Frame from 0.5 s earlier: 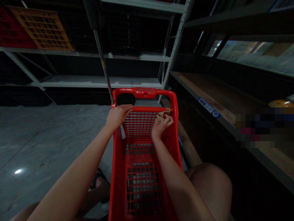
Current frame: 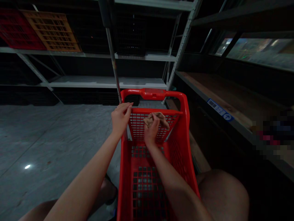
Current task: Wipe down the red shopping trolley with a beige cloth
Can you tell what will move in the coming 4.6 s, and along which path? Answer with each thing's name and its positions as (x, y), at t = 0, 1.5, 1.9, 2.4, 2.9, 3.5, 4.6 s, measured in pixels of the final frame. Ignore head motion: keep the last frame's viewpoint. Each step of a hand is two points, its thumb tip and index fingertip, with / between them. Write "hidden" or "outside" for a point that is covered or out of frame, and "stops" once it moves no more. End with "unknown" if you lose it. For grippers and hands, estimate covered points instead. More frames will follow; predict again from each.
red shopping trolley: (154, 152) (156, 158) (155, 159) (155, 158) (154, 158) (155, 157) (152, 161)
beige cloth: (156, 119) (138, 130) (139, 121) (139, 122) (142, 130) (144, 140) (161, 119)
left hand: (130, 106)/(133, 104) (130, 123)/(137, 114) (130, 122)/(136, 114) (129, 122)/(137, 114) (128, 123)/(137, 114) (128, 123)/(136, 114) (127, 124)/(135, 115)
right hand: (148, 123)/(150, 114) (136, 134)/(134, 132) (134, 129)/(130, 126) (140, 129)/(136, 122) (146, 135)/(142, 129) (151, 142)/(145, 139) (167, 123)/(166, 116)

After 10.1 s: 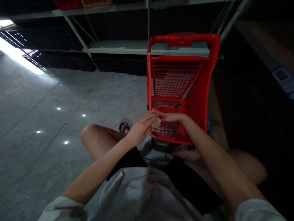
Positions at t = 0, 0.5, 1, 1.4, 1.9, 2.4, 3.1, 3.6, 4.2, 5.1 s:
red shopping trolley: (177, 95) (179, 91) (182, 96) (180, 95) (176, 95) (166, 94) (152, 92) (151, 91) (149, 88) (150, 88)
beige cloth: (156, 125) (161, 111) (162, 94) (163, 127) (154, 94) (155, 115) (153, 123) (130, 91) (129, 92) (149, 119)
left hand: (151, 126)/(161, 116) (155, 114)/(163, 102) (158, 99)/(163, 86) (162, 129)/(161, 117) (154, 96)/(153, 88) (153, 116)/(151, 106) (157, 124)/(149, 114) (131, 101)/(125, 89) (125, 100)/(128, 93) (152, 120)/(152, 120)
right hand: (154, 120)/(150, 112) (160, 129)/(163, 129) (173, 140)/(171, 138) (165, 107)/(163, 100) (163, 112)/(160, 105) (159, 126)/(156, 112) (150, 110)/(147, 103) (155, 103)/(152, 103) (161, 101)/(158, 99) (175, 104)/(169, 103)

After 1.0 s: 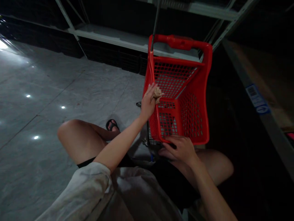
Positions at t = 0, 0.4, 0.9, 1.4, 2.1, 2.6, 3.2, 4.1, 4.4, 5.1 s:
red shopping trolley: (175, 98) (175, 97) (172, 96) (162, 95) (147, 91) (146, 90) (145, 86) (146, 86) (146, 85) (151, 87)
beige cloth: (158, 94) (154, 127) (148, 93) (149, 114) (145, 122) (125, 86) (122, 87) (140, 118) (157, 103) (167, 113)
left hand: (153, 99)/(159, 86) (154, 129)/(153, 117) (148, 95)/(148, 87) (146, 115)/(145, 105) (149, 123)/(141, 112) (124, 97)/(119, 83) (118, 95)/(121, 88) (144, 119)/(143, 119) (155, 113)/(162, 110) (160, 115)/(163, 112)
right hand: (163, 140)/(161, 138) (160, 107)/(157, 100) (158, 113)/(154, 105) (151, 126)/(150, 111) (144, 109)/(141, 101) (149, 103)/(146, 102) (156, 101)/(152, 99) (169, 106)/(163, 104) (176, 106)/(169, 105) (170, 119)/(171, 107)

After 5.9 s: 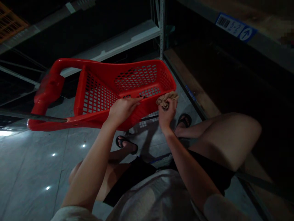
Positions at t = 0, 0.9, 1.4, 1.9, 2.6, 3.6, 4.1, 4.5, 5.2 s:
red shopping trolley: (117, 95) (112, 99) (114, 98) (118, 93) (110, 96) (105, 91) (102, 91) (99, 90) (100, 92)
beige cloth: (166, 99) (155, 108) (144, 119) (143, 120) (145, 127) (144, 105) (136, 82) (137, 76) (138, 62)
left hand: (138, 104)/(142, 99) (141, 103)/(144, 98) (141, 101)/(145, 96) (150, 94)/(153, 89) (97, 112)/(79, 104) (113, 103)/(120, 101) (126, 100)/(131, 102) (132, 93)/(136, 100) (96, 89)/(107, 85)
right hand: (160, 106)/(162, 103) (157, 110)/(158, 104) (146, 116)/(149, 113) (134, 119)/(136, 118) (145, 116)/(147, 115) (140, 111)/(142, 104) (129, 90)/(130, 72) unknown

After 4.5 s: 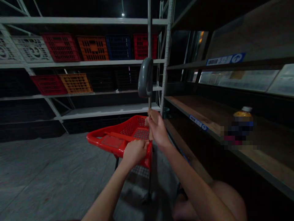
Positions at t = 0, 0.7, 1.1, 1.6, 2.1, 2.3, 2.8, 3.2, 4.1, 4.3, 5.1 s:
red shopping trolley: (128, 136) (129, 138) (127, 137) (130, 128) (133, 129) (135, 130) (135, 134) (135, 138) (138, 137) (138, 137) (140, 134)
beige cloth: (152, 135) (155, 130) (153, 138) (138, 135) (142, 136) (132, 137) (142, 143) (110, 144) (137, 140) (160, 134) (171, 135)
left hand: (146, 143)/(146, 148) (130, 136)/(133, 134) (118, 136)/(121, 136) (135, 132)/(138, 124) (139, 139)/(142, 129) (128, 137)/(131, 128) (143, 141)/(142, 134) (103, 137)/(105, 133) (139, 145)/(140, 136) (159, 138)/(159, 128) (144, 137)/(144, 132)

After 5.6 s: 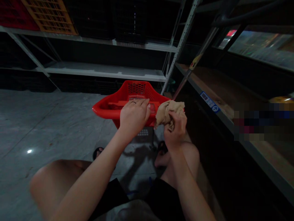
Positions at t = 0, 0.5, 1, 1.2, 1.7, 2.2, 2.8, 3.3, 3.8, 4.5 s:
red shopping trolley: (137, 103) (138, 104) (138, 107) (139, 106) (148, 112) (144, 112) (143, 112) (137, 114) (133, 116) (123, 117)
beige cloth: (169, 113) (147, 115) (118, 106) (136, 110) (135, 121) (129, 111) (145, 120) (152, 119) (127, 133) (122, 139)
left hand: (148, 106)/(149, 101) (150, 128)/(152, 105) (108, 110)/(109, 103) (127, 113)/(124, 111) (127, 123)/(132, 123) (121, 106)/(130, 113) (139, 120)/(138, 120) (145, 124)/(146, 120) (131, 139)/(132, 131) (125, 142)/(122, 135)
right hand: (171, 123)/(168, 113) (144, 123)/(147, 111) (147, 120)/(151, 107) (144, 114)/(144, 106) (149, 123)/(150, 128) (127, 123)/(136, 129) (160, 123)/(162, 127) (160, 122)/(161, 124) (150, 122)/(154, 124) (133, 128)/(132, 123)

